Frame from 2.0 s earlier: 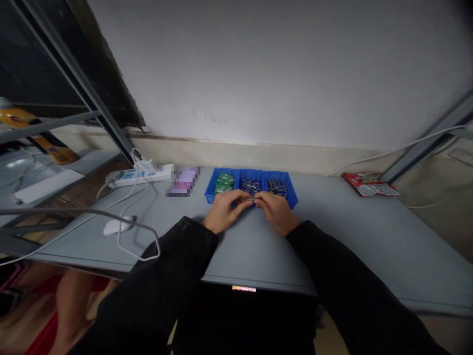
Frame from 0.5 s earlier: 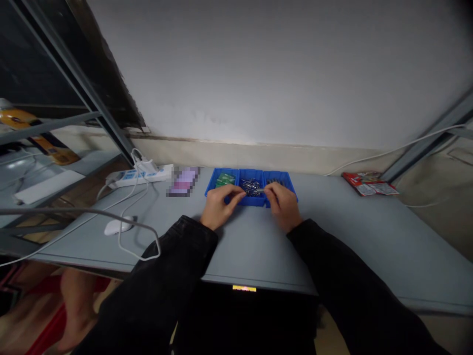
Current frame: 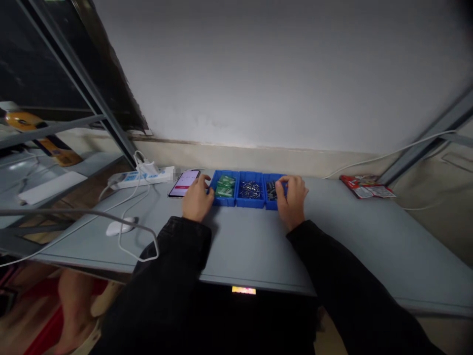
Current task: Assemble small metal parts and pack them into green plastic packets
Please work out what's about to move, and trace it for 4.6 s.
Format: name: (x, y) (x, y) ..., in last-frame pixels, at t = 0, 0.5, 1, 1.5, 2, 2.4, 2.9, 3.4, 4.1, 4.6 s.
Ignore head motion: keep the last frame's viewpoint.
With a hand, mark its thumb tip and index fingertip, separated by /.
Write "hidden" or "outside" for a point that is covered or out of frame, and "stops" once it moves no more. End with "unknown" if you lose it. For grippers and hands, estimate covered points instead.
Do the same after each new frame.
blue plastic bin: (224, 188) (207, 205) (219, 221) (224, 220) (216, 222) (218, 223) (205, 200) (222, 191) (225, 183) (225, 183)
pile of green plastic packets: (225, 186) (208, 205) (226, 228) (236, 238) (232, 234) (236, 237) (240, 233) (240, 234) (248, 233) (248, 233)
left hand: (212, 188)/(211, 180) (193, 207)/(191, 204) (215, 217)/(211, 208) (226, 222)/(218, 206) (221, 218)/(211, 204) (220, 219)/(212, 205) (197, 193)/(195, 188) (212, 185)/(212, 179) (239, 203)/(243, 197) (240, 202)/(243, 192)
right hand: (279, 184)/(279, 183) (271, 187)/(270, 189) (239, 235)/(237, 222) (226, 264)/(223, 229) (228, 260)/(225, 235) (227, 264)/(225, 239) (235, 260)/(231, 240) (234, 260)/(229, 238) (262, 199)/(260, 194) (264, 201)/(261, 197)

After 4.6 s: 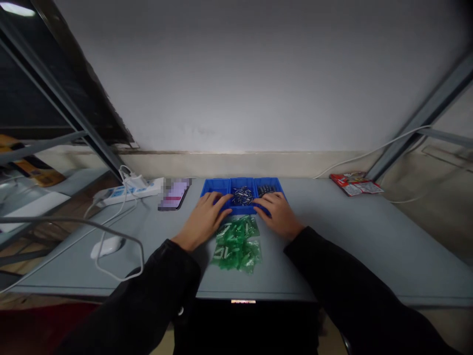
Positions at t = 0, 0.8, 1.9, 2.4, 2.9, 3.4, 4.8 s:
green plastic packet: hidden hidden (243, 199) (243, 202) (242, 199) (240, 200) (218, 194)
left hand: (231, 211)/(233, 200) (220, 253)/(224, 252) (244, 207)/(245, 199) (246, 210)/(240, 207) (237, 199)/(233, 189) (239, 201)/(240, 194) (213, 194)/(215, 198)
right hand: (255, 208)/(252, 203) (260, 203)/(258, 202) (247, 201)/(245, 200) (247, 202)/(252, 210) (250, 201)/(251, 194) (249, 202)/(244, 198) (228, 249)/(232, 231)

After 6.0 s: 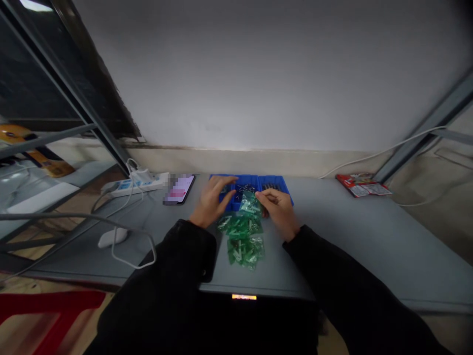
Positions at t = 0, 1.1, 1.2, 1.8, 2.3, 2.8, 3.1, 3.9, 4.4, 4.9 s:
green plastic packet: (250, 202) (250, 197) (249, 196) (246, 198) (249, 198) (260, 193) (248, 202) (247, 200) (245, 202) (247, 197)
left hand: (233, 192)/(237, 179) (248, 202)/(241, 197) (247, 201)/(241, 198) (243, 198)/(239, 196) (243, 198)/(238, 192) (245, 202)/(246, 199) (240, 201)/(247, 198) (246, 204)/(244, 202) (246, 203)/(242, 200) (244, 202)/(239, 203)
right hand: (256, 193)/(257, 201) (254, 199)/(256, 202) (253, 200)/(255, 203) (253, 203)/(250, 200) (254, 206)/(249, 206) (258, 200)/(257, 197) (254, 199)/(257, 198) (251, 203)/(248, 202) stops

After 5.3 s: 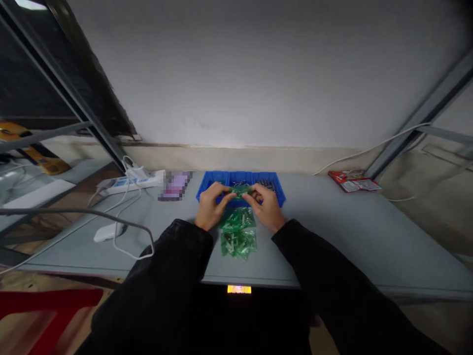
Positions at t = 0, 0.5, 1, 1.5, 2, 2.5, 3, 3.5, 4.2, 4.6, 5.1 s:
green plastic packet: (240, 190) (240, 193) (240, 192) (240, 190) (240, 191) (239, 192) (239, 192) (240, 192) (242, 188) (239, 191) (225, 179)
left hand: (236, 194)/(232, 195) (237, 195)/(233, 194) (237, 195)/(231, 195) (233, 191)/(233, 191) (234, 194)/(237, 190) (234, 194)/(234, 194) (235, 194)/(233, 194) (238, 197)/(233, 198) (231, 192)/(237, 186) (233, 193)/(234, 192) (220, 182)/(217, 174)
right hand: (244, 195)/(248, 198) (244, 197)/(249, 202) (245, 196)/(248, 199) (248, 193)/(254, 184) (252, 192)/(251, 193) (245, 196)/(249, 198) (245, 198)/(246, 194) (246, 196)/(248, 188) (255, 195)/(248, 187) (247, 194)/(249, 198) (252, 190)/(252, 195)

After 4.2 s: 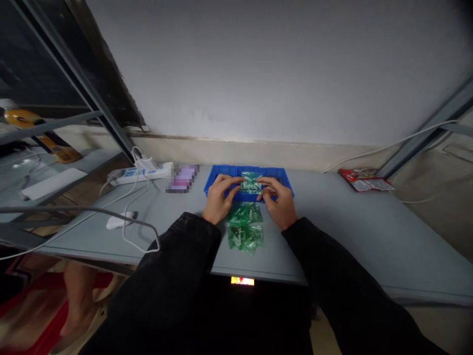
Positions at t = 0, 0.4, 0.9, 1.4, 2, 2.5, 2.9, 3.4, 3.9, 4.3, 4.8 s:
green plastic packet: (251, 182) (248, 185) (234, 173) (223, 180) (224, 182) (224, 182) (224, 182) (224, 182) (224, 182) hidden hidden
green plastic packet: hidden hidden hidden hidden hidden hidden hidden (235, 206) (231, 205) (245, 179) (239, 170)
left hand: (239, 187)/(245, 181) (241, 187)/(242, 187) (228, 176)/(225, 168) (216, 180)/(216, 173) (218, 179)/(220, 177) (240, 197)/(245, 195) (225, 219)/(232, 211) (217, 216)/(232, 207) (218, 210)/(224, 206) (242, 182)/(240, 172) (236, 174)/(230, 163)
right hand: (263, 190)/(256, 183) (255, 189)/(257, 193) (261, 185)/(260, 190) (247, 201)/(247, 205) (238, 228)/(240, 212) (245, 214)/(243, 212) (245, 210)/(243, 211) (245, 209)/(243, 210) (247, 206)/(243, 204) (255, 196)/(248, 176) (253, 180)/(241, 170)

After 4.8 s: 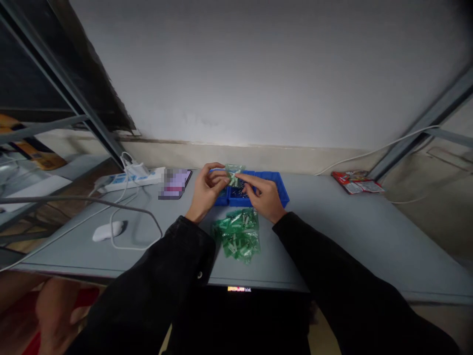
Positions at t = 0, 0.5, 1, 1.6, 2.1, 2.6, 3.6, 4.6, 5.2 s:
green plastic packet: (234, 176) (241, 187) stops
left hand: (230, 181)/(224, 169) (235, 191)/(239, 185) (236, 192)/(239, 186) (234, 192)/(239, 187) (235, 192)/(240, 188) (239, 196)/(242, 189) (240, 195)/(238, 195) (241, 195)/(239, 194) (230, 188)/(237, 184)
right hand: (248, 186)/(236, 176) (249, 193)/(239, 188) (250, 193)/(246, 187) (249, 193)/(243, 190) (249, 193)/(242, 187) (251, 193)/(246, 188) (246, 196)/(242, 194) (246, 195)/(244, 193) (251, 193)/(244, 189)

